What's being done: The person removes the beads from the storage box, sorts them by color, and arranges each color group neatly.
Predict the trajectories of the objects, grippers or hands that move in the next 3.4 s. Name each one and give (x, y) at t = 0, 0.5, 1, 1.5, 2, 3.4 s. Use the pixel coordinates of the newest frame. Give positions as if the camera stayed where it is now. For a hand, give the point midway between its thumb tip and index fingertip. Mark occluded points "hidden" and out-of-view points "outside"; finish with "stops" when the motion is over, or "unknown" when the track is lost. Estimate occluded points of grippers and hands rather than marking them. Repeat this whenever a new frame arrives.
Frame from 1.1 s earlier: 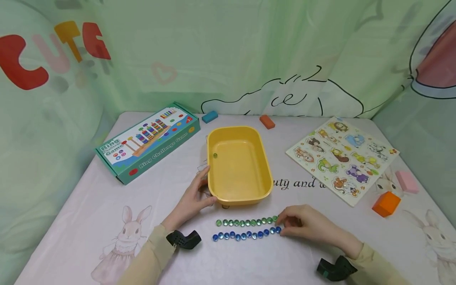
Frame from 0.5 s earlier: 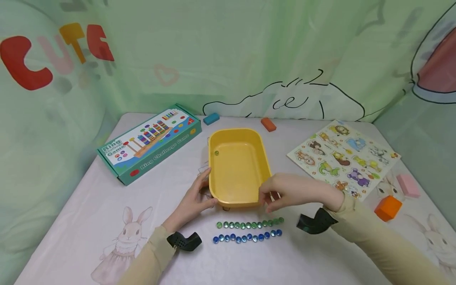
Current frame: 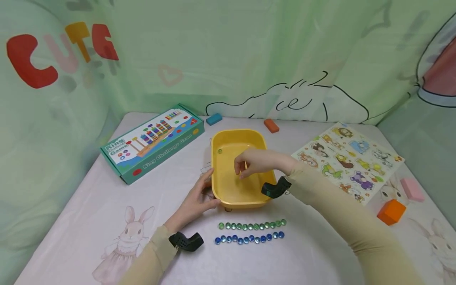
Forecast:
green glass bead: (219, 151) (219, 151) (219, 150) (225, 156) (232, 163) (294, 216)
right hand: (250, 176) (235, 153) (230, 152) (234, 159) (243, 164) (301, 217)

